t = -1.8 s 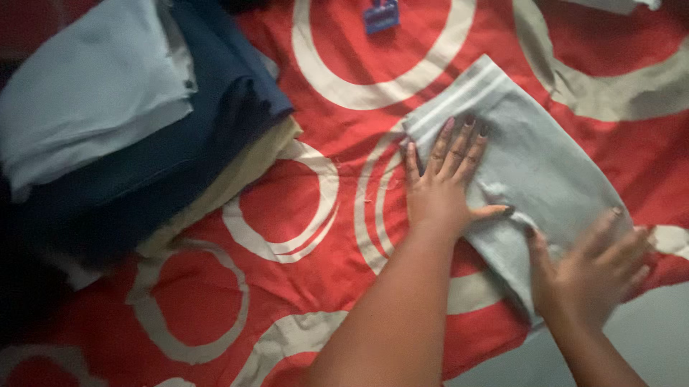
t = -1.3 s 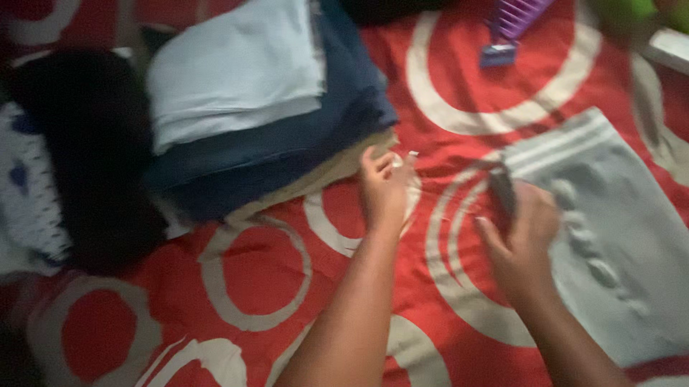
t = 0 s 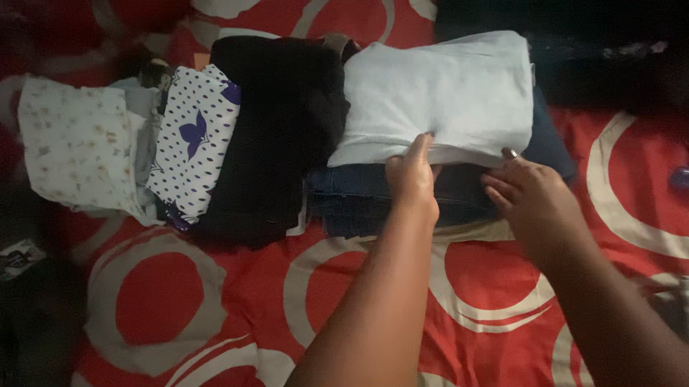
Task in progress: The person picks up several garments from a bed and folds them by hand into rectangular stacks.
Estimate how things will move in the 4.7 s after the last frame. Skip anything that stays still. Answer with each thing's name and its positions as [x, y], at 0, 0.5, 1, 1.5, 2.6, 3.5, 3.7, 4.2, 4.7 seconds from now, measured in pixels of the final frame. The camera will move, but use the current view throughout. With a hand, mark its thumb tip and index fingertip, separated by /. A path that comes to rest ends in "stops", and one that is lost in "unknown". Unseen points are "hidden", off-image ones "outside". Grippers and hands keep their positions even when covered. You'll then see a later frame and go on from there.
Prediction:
light grey-blue trousers: [436, 101] [439, 108] [461, 140] [475, 186] [542, 348] [358, 340] [341, 327] [348, 323] [345, 327]
left hand: [426, 134]/[428, 145] [437, 163]/[433, 177] [470, 178]/[480, 184] [474, 248]/[486, 250] [430, 370]/[382, 342] [270, 354]/[312, 330] [279, 356]/[274, 345] [298, 374]/[271, 333] [305, 368]/[296, 338]
right hand: [498, 189]/[502, 162] [501, 141]/[497, 151] [504, 250]/[497, 241] [569, 213]/[532, 196] outside [282, 375]/[303, 341] outside/[269, 372] [382, 333]/[446, 324] [386, 322]/[440, 307]

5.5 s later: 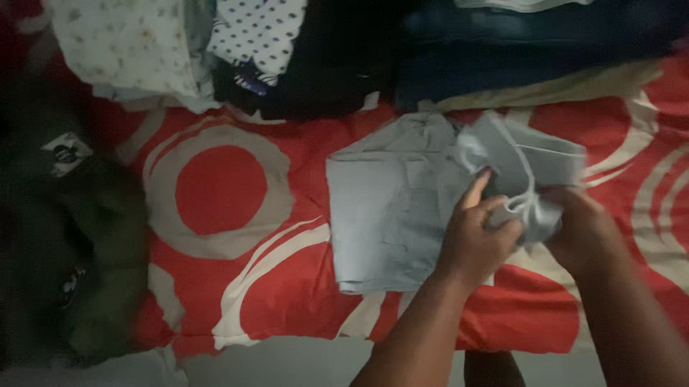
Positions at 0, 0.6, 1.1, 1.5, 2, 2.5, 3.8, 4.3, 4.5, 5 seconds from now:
light grey-blue trousers: [436, 199] [481, 215] [485, 215] [500, 215] [494, 212] [510, 200] [402, 213] [370, 197] [335, 200] [321, 202]
left hand: [516, 222]/[516, 199] [653, 250]/[662, 219] [644, 265]/[657, 255] [657, 249]/[658, 237] [594, 253]/[601, 195] [476, 252]/[454, 193] [292, 244]/[280, 229] [269, 236]/[257, 222] [229, 238]/[228, 229] [255, 249]/[233, 229]
right hand: [553, 188]/[533, 183] [678, 229]/[649, 220] [674, 251]/[639, 249] [648, 228]/[635, 208] [687, 212]/[687, 195] [506, 218]/[517, 202] [359, 255]/[383, 223] [320, 271]/[326, 212] [307, 246]/[291, 221] [306, 257]/[286, 243]

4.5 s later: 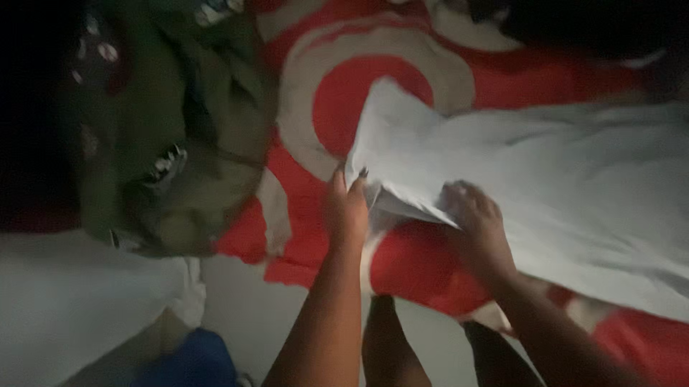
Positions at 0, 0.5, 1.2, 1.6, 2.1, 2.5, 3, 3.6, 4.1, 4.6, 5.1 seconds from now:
light grey-blue trousers: [538, 188] [504, 182] [495, 175] [487, 167] [471, 164] [482, 164] [470, 154] [460, 169] [471, 180] [483, 183] [469, 192]
left hand: [361, 180]/[352, 168] [385, 205]/[350, 168] [389, 195]/[364, 166] [424, 173]/[415, 182] [372, 138]/[361, 105] [393, 177]/[357, 139] [346, 169]/[343, 156] [361, 177]/[362, 181] [330, 192]/[329, 204] [341, 186]/[290, 183] [380, 142]/[381, 109]
right hand: [452, 226]/[444, 189] [432, 235]/[409, 208] [447, 192]/[444, 185] [458, 189]/[439, 179] [395, 206]/[404, 184] [420, 212]/[431, 194] [389, 165]/[396, 155] [383, 230]/[397, 179] [445, 239]/[427, 210] [446, 242]/[444, 209] [498, 171]/[520, 125]

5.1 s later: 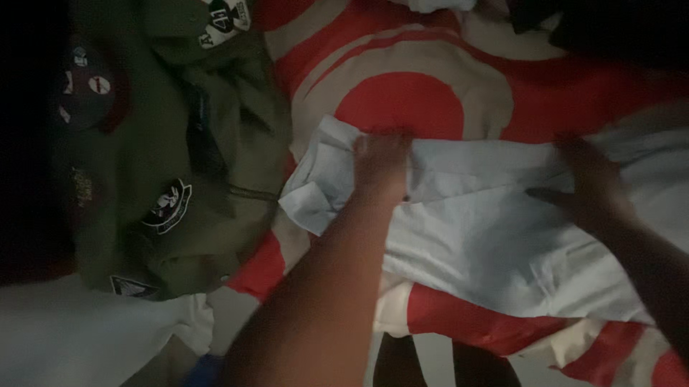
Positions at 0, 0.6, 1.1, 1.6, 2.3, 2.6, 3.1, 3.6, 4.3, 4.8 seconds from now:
light grey-blue trousers: [506, 220] [509, 230] [522, 239] [530, 235] [532, 237] [533, 237] [532, 241] [534, 241] [529, 241] [528, 240]
left hand: [405, 168]/[404, 132] [348, 154]/[349, 143] [434, 191]/[441, 153] [438, 185]/[444, 177] [455, 203]/[455, 181] [461, 200]/[454, 191] [458, 171]/[454, 172] [467, 193]/[464, 187] [474, 237]/[451, 208] [498, 222]/[486, 189]
right hand: [533, 193]/[557, 144] [602, 191]/[615, 166] [573, 201]/[564, 185] [597, 171]/[612, 171] [567, 220]/[574, 215] [571, 244]/[572, 240] [578, 227]/[573, 218] [571, 220]/[568, 212] [556, 249]/[578, 245] [594, 228]/[619, 226]

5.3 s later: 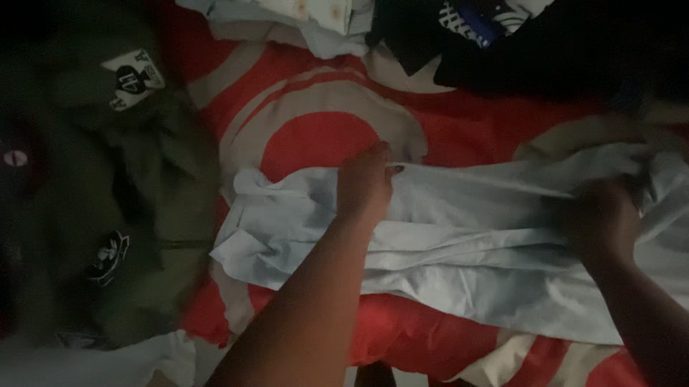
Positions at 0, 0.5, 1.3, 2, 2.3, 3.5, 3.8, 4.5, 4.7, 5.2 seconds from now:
light grey-blue trousers: [479, 242] [481, 250] [475, 232] [579, 234] [626, 266] hidden hidden hidden hidden hidden
left hand: [383, 168]/[391, 150] [371, 201]/[385, 188] [342, 161]/[339, 162] [608, 286]/[626, 256] outside unknown
right hand: [561, 203]/[578, 204] [536, 216]/[552, 198] [538, 151]/[556, 136] outside outside unknown

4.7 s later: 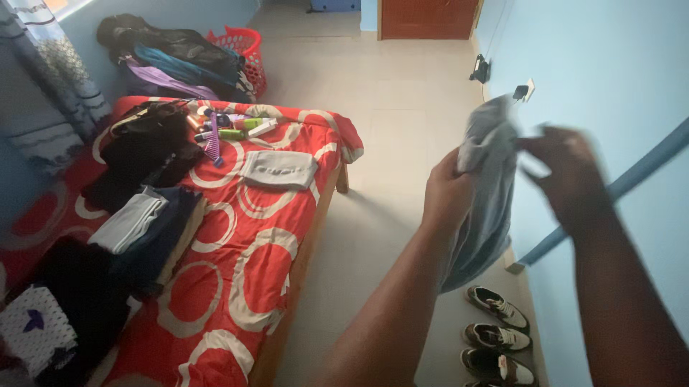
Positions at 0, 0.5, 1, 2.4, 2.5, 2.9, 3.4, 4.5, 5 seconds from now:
light grey-blue trousers: [482, 199] [457, 195] [451, 198] [447, 223] [447, 227] [450, 223] [455, 242] [440, 236] [449, 247]
left hand: [475, 171]/[479, 149] [468, 153]/[438, 154] [424, 173]/[421, 147] [399, 204]/[395, 193] [394, 194]/[389, 188] [391, 198]/[389, 196] [392, 180]/[396, 178] [386, 188]/[387, 189] [389, 179]/[386, 176]
right hand: [520, 166]/[515, 147] [477, 155]/[466, 158] [498, 147]/[497, 149] [541, 192]/[548, 199] [538, 202]/[546, 207] [523, 238]/[525, 235] [551, 205]/[555, 206] [544, 206]/[550, 212] [551, 201]/[560, 205]

